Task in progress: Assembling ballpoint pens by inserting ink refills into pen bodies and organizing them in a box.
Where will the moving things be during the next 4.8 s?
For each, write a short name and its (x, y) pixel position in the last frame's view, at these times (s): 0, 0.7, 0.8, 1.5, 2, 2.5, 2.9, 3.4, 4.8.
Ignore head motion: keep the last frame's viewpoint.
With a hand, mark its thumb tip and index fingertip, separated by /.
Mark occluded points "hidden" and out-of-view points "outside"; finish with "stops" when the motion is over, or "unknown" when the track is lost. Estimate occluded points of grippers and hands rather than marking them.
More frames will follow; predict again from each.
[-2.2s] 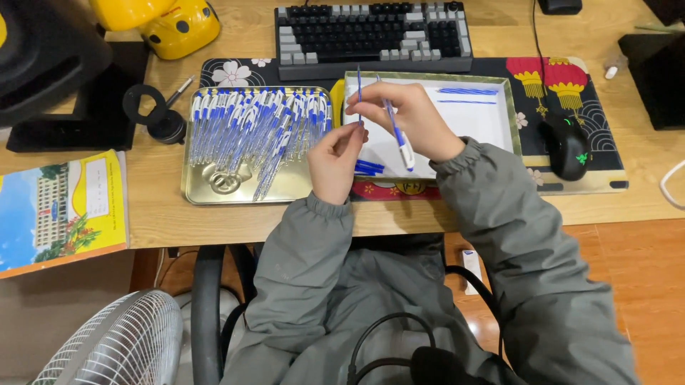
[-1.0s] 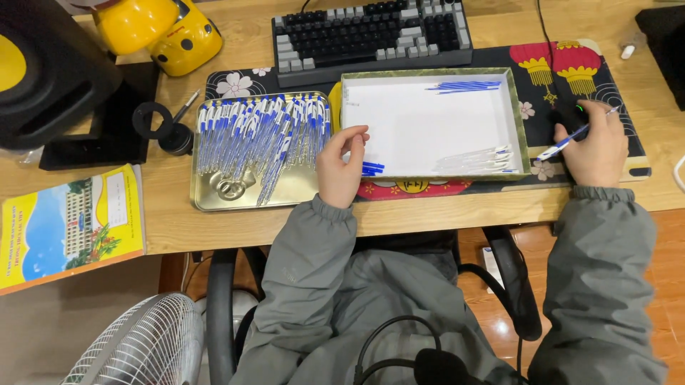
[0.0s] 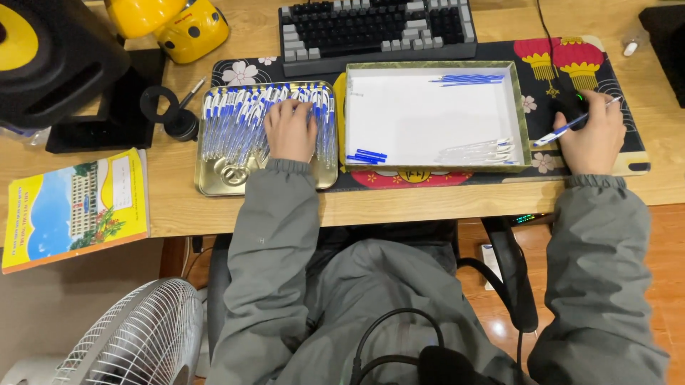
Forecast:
left hand: (310, 117)/(311, 104) (306, 121)/(310, 108) (307, 120)/(311, 108) (309, 119)/(312, 109) (300, 121)/(306, 106) (296, 117)/(296, 112) (296, 116)/(291, 115) (309, 103)/(305, 101) (309, 104)/(311, 82)
right hand: (561, 118)/(582, 92) (558, 119)/(581, 97) (558, 119)/(579, 98) (558, 119)/(578, 96) (557, 121)/(569, 100) (557, 119)/(578, 96) (556, 120)/(578, 95) (552, 118)/(564, 99) (557, 118)/(569, 99)

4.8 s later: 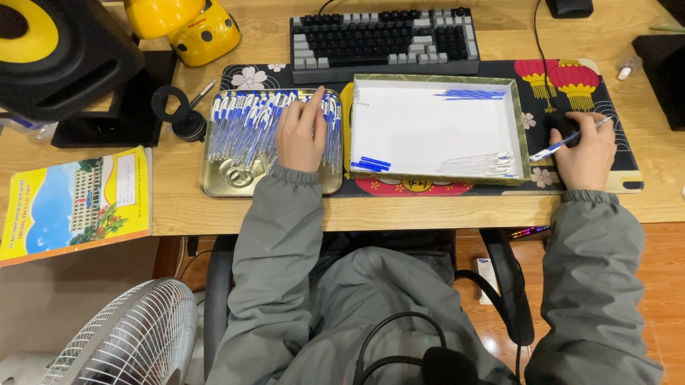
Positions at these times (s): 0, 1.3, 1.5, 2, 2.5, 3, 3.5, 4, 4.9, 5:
blue and white ballpoint pen: (570, 139) (602, 152) (553, 190) (446, 180) (424, 184) (449, 184) (397, 167) (421, 128) (517, 150) (516, 157)
clear-barrelled ballpoint pen: hidden (334, 116) (395, 138) (403, 144) (384, 156) (389, 137) (348, 97) (410, 77) (481, 156) (481, 160)
blue pen plunger: hidden hidden hidden hidden hidden (422, 146) (374, 153) (386, 151) stops
left hand: (319, 111)/(322, 89) (330, 116)/(322, 100) (381, 138)/(374, 129) (392, 143)/(393, 129) (396, 148)/(394, 137) (399, 142)/(407, 131) (355, 100)/(355, 83) (385, 120)/(388, 110) (388, 121)/(391, 114) (390, 122)/(392, 115)
right hand: (555, 135)/(568, 117) (612, 121)/(612, 102) (540, 140)/(516, 129) (411, 151)/(408, 146) (405, 151)/(394, 146) (423, 143)/(420, 138) (372, 154)/(368, 148) (390, 98)/(389, 98) (503, 146)/(496, 141) (501, 151)/(496, 149)

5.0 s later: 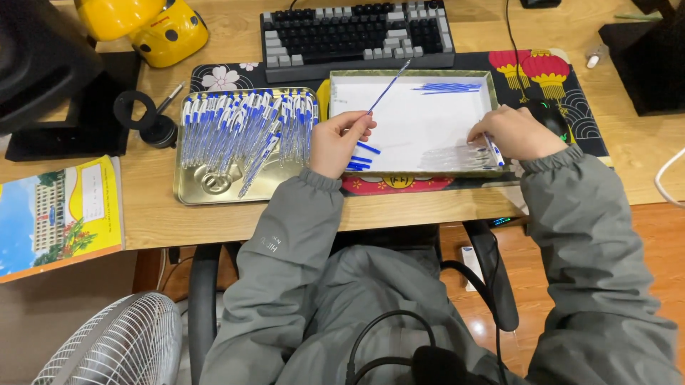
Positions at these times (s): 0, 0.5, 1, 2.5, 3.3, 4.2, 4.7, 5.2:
blue and white ballpoint pen: (493, 148) (440, 94) (354, 76) (453, 108) (391, 124) (398, 144) (399, 141) (383, 155)
blue ink refill: (389, 87) (381, 90) (312, 54) (430, 87) hidden hidden hidden hidden
left hand: (367, 118)/(369, 111) (361, 120)/(364, 116) (318, 98)/(324, 96) (300, 127)/(292, 116) (355, 123)/(354, 100) (326, 111)/(326, 92) (330, 113)/(330, 97) (354, 123)/(351, 113)
right hand: (479, 142)/(474, 140) (404, 53)/(392, 67) (336, 73)/(348, 85) (438, 97)/(438, 91) (354, 113)/(353, 105) (350, 123)/(348, 117) (357, 116)/(350, 115) (353, 122)/(352, 111)

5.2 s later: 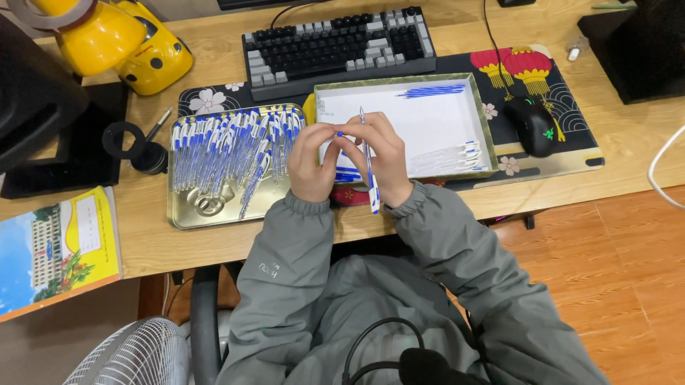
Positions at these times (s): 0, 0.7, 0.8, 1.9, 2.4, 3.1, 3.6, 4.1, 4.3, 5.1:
blue and white ballpoint pen: (369, 166) (362, 162) (362, 168) (498, 47) (467, 150) (370, 99) (354, 91) (428, 103) (439, 104) (415, 116)
clear-barrelled ballpoint pen: (338, 136) (305, 125) (305, 123) (441, 31) (446, 150) hidden hidden hidden hidden hidden
blue pen plunger: (340, 134) (346, 146) (337, 160) hidden hidden hidden hidden hidden hidden hidden
blue ink refill: hidden hidden hidden (347, 98) (350, 97) (297, 73) (299, 74) (414, 90) (418, 91) hidden
left hand: (339, 136)/(336, 127) (309, 128)/(304, 118) (309, 127)/(302, 117) (340, 131)/(340, 131) (341, 132)/(342, 132) (308, 121)/(310, 122) (310, 122)/(314, 126) (317, 129)/(320, 124) (308, 130)/(311, 125) (289, 148)/(281, 147)
right hand: (337, 136)/(335, 125) (345, 147)/(342, 141) (338, 153)/(334, 149) (424, 18)/(436, 40) (455, 134)/(445, 140) (359, 86)/(352, 95) (305, 78)/(299, 85) (424, 90)/(419, 93) (435, 91)/(433, 87) (399, 105)/(394, 97)

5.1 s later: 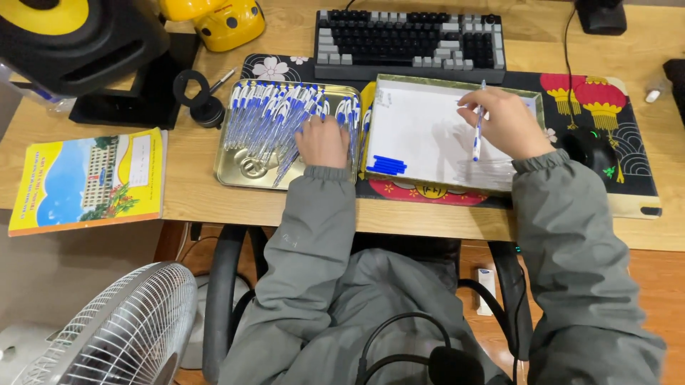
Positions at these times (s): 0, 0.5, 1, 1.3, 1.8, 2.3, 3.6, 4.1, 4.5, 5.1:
blue and white ballpoint pen: (478, 126) (464, 137) (601, 157) (598, 163) (613, 159) (612, 160) (456, 160) (455, 166) (419, 177) (429, 175)
black computer mouse: (592, 156) (592, 156) (598, 149) (597, 151) (623, 148) (619, 149) stops
clear-barrelled ballpoint pen: hidden (321, 112) (349, 98) (357, 100) (358, 95) (357, 100) (411, 131) (413, 134) (393, 140) (398, 135)
left hand: (340, 133)/(332, 130) (337, 132)/(332, 121) (347, 109)/(345, 97) (353, 108)/(352, 100) (356, 105)/(353, 98) (359, 106)/(354, 97) (398, 134)/(402, 116) (402, 136)/(407, 121) stops
right hand: (464, 112)/(461, 103) (448, 118)/(444, 113) (582, 142)/(599, 128) (586, 159)/(607, 133) (607, 153)/(622, 131) (605, 153)/(620, 131) (418, 138)/(416, 134) (416, 139)/(412, 135) (396, 151)/(398, 138) (398, 155)/(405, 139)

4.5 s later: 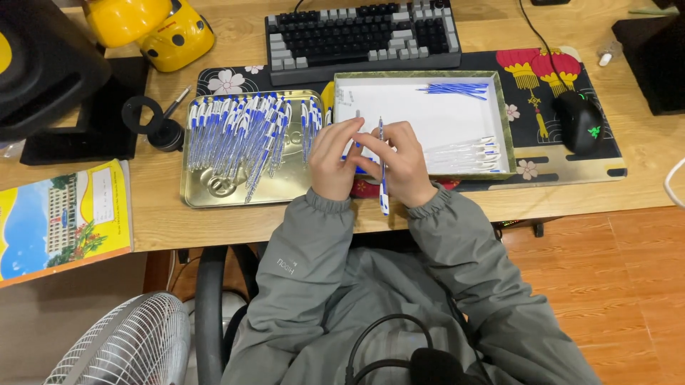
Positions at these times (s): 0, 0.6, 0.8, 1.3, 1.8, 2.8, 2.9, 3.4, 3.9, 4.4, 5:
blue and white ballpoint pen: (383, 171) (391, 168) (391, 177) (385, 152) (391, 148) (496, 64) (471, 114) (488, 136) (435, 86) (360, 95) (428, 81)
clear-barrelled ballpoint pen: (352, 137) (355, 132) (355, 125) (326, 125) (346, 114) (442, 50) (433, 91) hidden hidden hidden hidden
blue pen plunger: hidden (365, 143) (364, 140) (363, 133) (354, 156) hidden hidden hidden hidden hidden hidden
blue ink refill: hidden hidden hidden hidden hidden (367, 103) (367, 103) (381, 104) (358, 103) (334, 89) (400, 61)
left hand: (362, 135)/(364, 120) (359, 133)/(362, 120) (360, 135)/(366, 122) (328, 130)/(324, 113) (335, 125)/(323, 118) (355, 132)/(362, 123) (356, 131)/(361, 122) (362, 133)/(366, 123) (351, 131)/(353, 122) (337, 127)/(341, 117) (318, 126)/(317, 116)
right hand: (357, 148)/(357, 135) (358, 152)/(362, 135) (364, 147)/(359, 147) (366, 138)/(363, 129) (353, 130)/(346, 121) (442, 47)/(439, 42) (443, 95)/(444, 91) (460, 121)/(454, 116) (392, 58)/(386, 67) (368, 103)/(359, 93) (419, 67)/(414, 70)

